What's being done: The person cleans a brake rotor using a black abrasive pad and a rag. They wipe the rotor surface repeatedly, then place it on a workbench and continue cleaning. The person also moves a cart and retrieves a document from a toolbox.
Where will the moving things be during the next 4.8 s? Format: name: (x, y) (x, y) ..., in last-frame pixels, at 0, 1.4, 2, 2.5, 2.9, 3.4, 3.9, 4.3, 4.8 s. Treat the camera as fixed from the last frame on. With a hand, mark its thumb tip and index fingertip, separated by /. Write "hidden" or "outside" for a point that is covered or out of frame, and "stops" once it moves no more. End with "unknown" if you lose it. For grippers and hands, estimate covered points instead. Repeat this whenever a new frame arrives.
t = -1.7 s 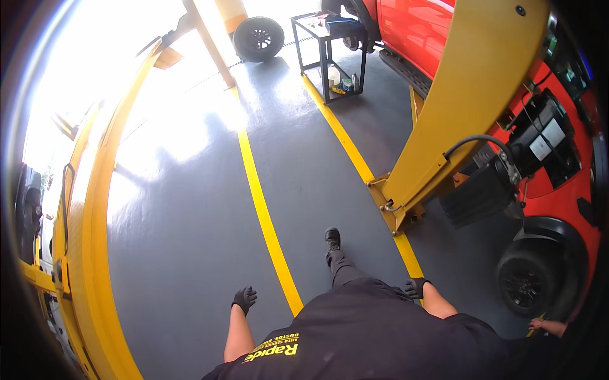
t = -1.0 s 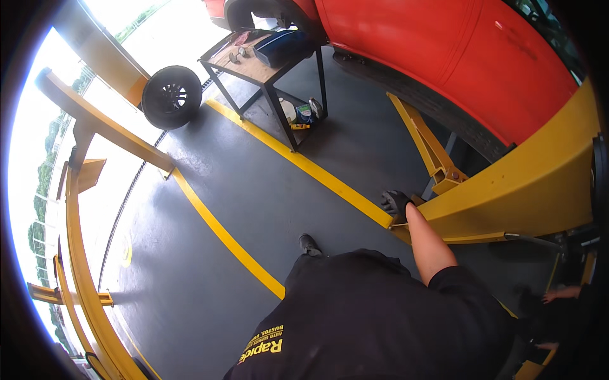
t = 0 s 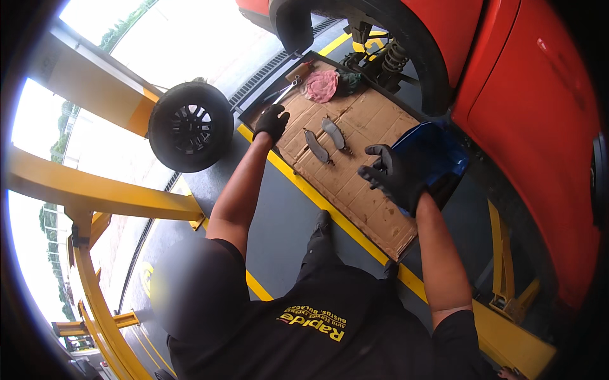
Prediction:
pair of brake pads: (325, 141) (492, 187) (495, 182) (501, 180) hidden hidden hidden hidden hidden
metal ratchet wrench: (285, 92) (292, 71) (467, 164) (488, 166) (489, 172) (491, 178) stops
squeeze bottle with red nozzle: (299, 72) (299, 72) (299, 72) (299, 72) (299, 72) (299, 72) (302, 69) (290, 98) (269, 90)
dark green rag: (348, 83) (348, 83) (348, 83) (348, 83) (348, 83) (348, 83) (348, 83) (337, 62) (345, 75)
left hand: (287, 116)/(283, 110) (306, 79)/(303, 80) (503, 162)/(496, 157) (501, 164)/(501, 162) (501, 170)/(502, 166) (370, 48)/(368, 44) (289, 68)/(287, 63) (269, 93)/(267, 79) (280, 91)/(277, 77)
right hand: (360, 171)/(366, 155) (504, 171)/(501, 173) (507, 176)/(508, 178) (508, 176)/(510, 179) (504, 178)/(509, 175) (487, 227)/(494, 221) (359, 49)/(361, 49) (304, 61)/(300, 56) (342, 48)/(342, 49)

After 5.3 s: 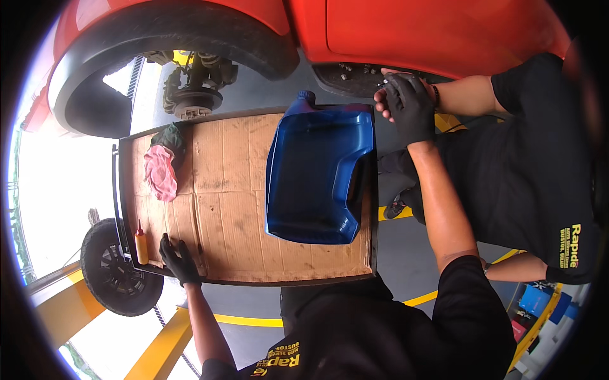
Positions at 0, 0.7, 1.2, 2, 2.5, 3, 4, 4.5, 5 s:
pink rag: (161, 173) (161, 173) (160, 177) (201, 207) (242, 232) (195, 219) (135, 198) stops
dark green rag: (171, 141) (171, 141) (172, 145) (205, 158) (235, 169) (114, 130) (146, 151) stops
blue cut-open plastic jug: (319, 174) (319, 174) (321, 207) (388, 277) (392, 275) (403, 300) (318, 155) stops
left hand: (179, 243)/(166, 235) (175, 259)/(162, 252) (163, 182)/(150, 169) (87, 223)/(86, 213) (192, 250)/(217, 236) (95, 195)/(92, 183) (137, 277)/(130, 274) (152, 286)/(145, 282) (141, 315)/(130, 309)
right hand: (382, 81)/(376, 98) (374, 198)/(372, 191) (369, 242)/(368, 225) (417, 297)/(418, 282) (419, 301)/(420, 285) (419, 324)/(427, 309) (349, 247)/(356, 236) (362, 262)/(374, 248) (360, 287)/(375, 270)

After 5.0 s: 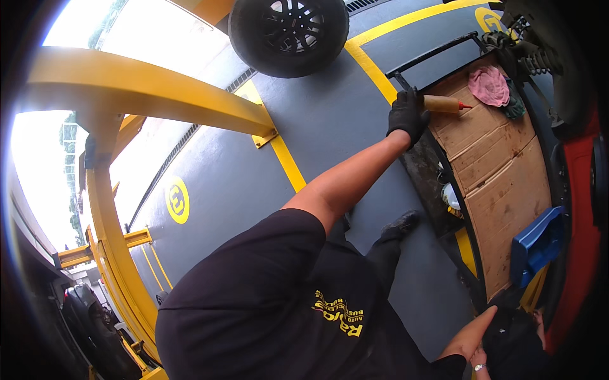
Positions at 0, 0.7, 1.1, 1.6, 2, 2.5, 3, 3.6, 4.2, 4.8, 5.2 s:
black cart with cardboard top: (495, 176) (525, 188) (536, 188) (521, 147) (509, 142) (507, 128) (513, 120) (498, 116) (517, 170) (521, 259) (510, 295)
left hand: (425, 114)/(411, 89) (469, 98)/(463, 83) (515, 102)/(505, 106) (470, 19)/(467, 23) (478, 24)/(470, 28) (486, 27)/(479, 27) (486, 18)/(482, 18) (479, 16)/(477, 19) (505, 67)/(499, 67) outside (547, 55)/(544, 55)
right hand: (510, 282)/(512, 282) (521, 290)/(523, 286) (526, 284)/(525, 284) (519, 199)/(513, 229) (517, 193)/(514, 208) (522, 162)/(515, 183) (499, 97)/(491, 106) (479, 85)/(477, 98) (489, 82)/(487, 87) (539, 185)/(536, 189) (546, 239)/(541, 249)

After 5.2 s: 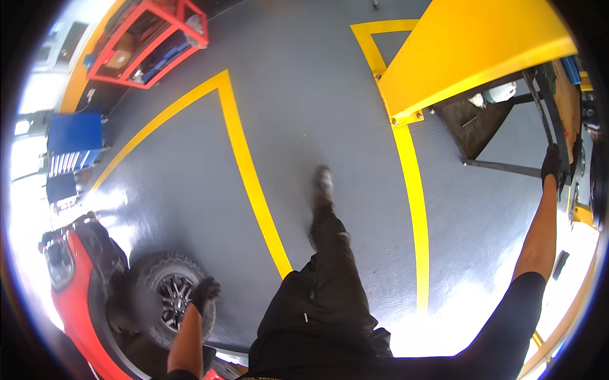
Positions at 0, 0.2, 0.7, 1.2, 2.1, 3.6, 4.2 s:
black cart with cardboard top: (552, 109) (561, 161) (536, 48) (536, 48) (543, 33) hidden hidden
left hand: (208, 282)/(213, 281) (191, 229)/(197, 230) (202, 64)/(199, 69) outside (509, 5)/outside unknown
right hand: (549, 149)/(555, 148) (526, 150)/(541, 151) (322, 76)/(323, 83) (521, 68)/(518, 84) (555, 83)/(553, 90) unknown

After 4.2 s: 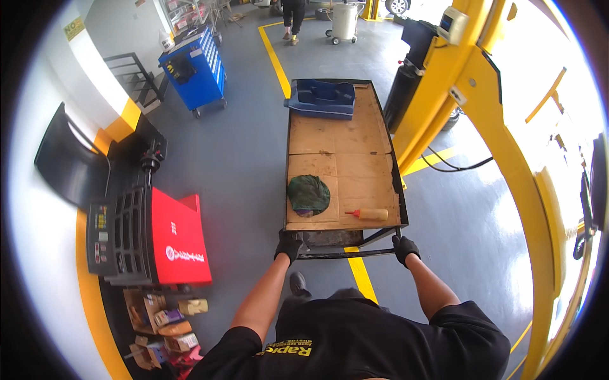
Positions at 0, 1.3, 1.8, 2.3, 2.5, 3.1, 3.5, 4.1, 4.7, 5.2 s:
black cart with cardboard top: (340, 154) (337, 46) (357, 32) (384, 26) (393, 25) (421, 23) (429, 25) (429, 25) hidden hidden
left hand: (300, 241)/(287, 231) (287, 87)/(287, 87) (307, 59)/(310, 60) (342, 37)/(343, 38) (351, 35)/(351, 35) (367, 31)/(370, 33) (350, 43)/(346, 47) (360, 67)/(361, 71) (368, 85)/(370, 88) (308, 91)/(312, 95)
right hand: (394, 237)/(399, 245) (344, 87)/(347, 96) (355, 59)/(356, 66) (377, 43)/(377, 49) (387, 38)/(387, 44) (420, 39)/(420, 45) (430, 44)/(433, 48) (386, 56)/(387, 60) (353, 43)/(356, 45) (257, 45)/(259, 48)

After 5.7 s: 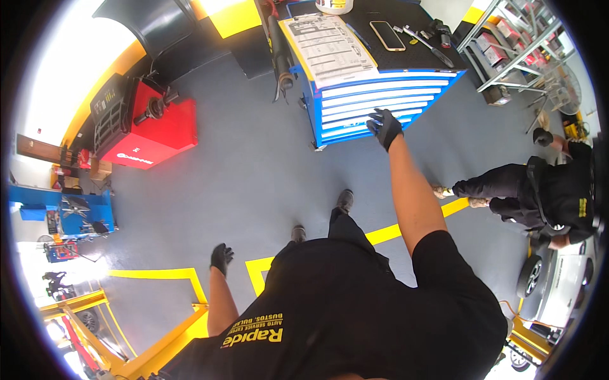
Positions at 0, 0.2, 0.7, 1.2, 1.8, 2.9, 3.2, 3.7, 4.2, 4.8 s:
yellow clipboard with printed form: (328, 47) (328, 47) (328, 47) (328, 47) (328, 47) outside outside (283, 8) (297, 23) (312, 39)
black rubber mat: (404, 46) (404, 46) (404, 46) hidden hidden (322, 27) (320, 48) (311, 40) (414, 37) (424, 32)
left hand: (227, 243)/(229, 242) (266, 236)/(268, 237) (272, 196)/(270, 198) (267, 226)/(265, 228) (303, 101)/(309, 101) (321, 21)/(324, 10) (300, 22)/(300, 7) (295, 3)/outside (315, 1)/outside (325, 21)/(322, 8)
right hand: (382, 108)/(375, 110) (386, 72)/(378, 72) (380, 111)/(374, 111) (374, 98)/(365, 98) (369, 55)/(359, 59) (336, 43)/(343, 33) (350, 62)/(345, 52) (341, 46)/(338, 40) (366, 39)/(363, 32) (363, 34)/(364, 27)

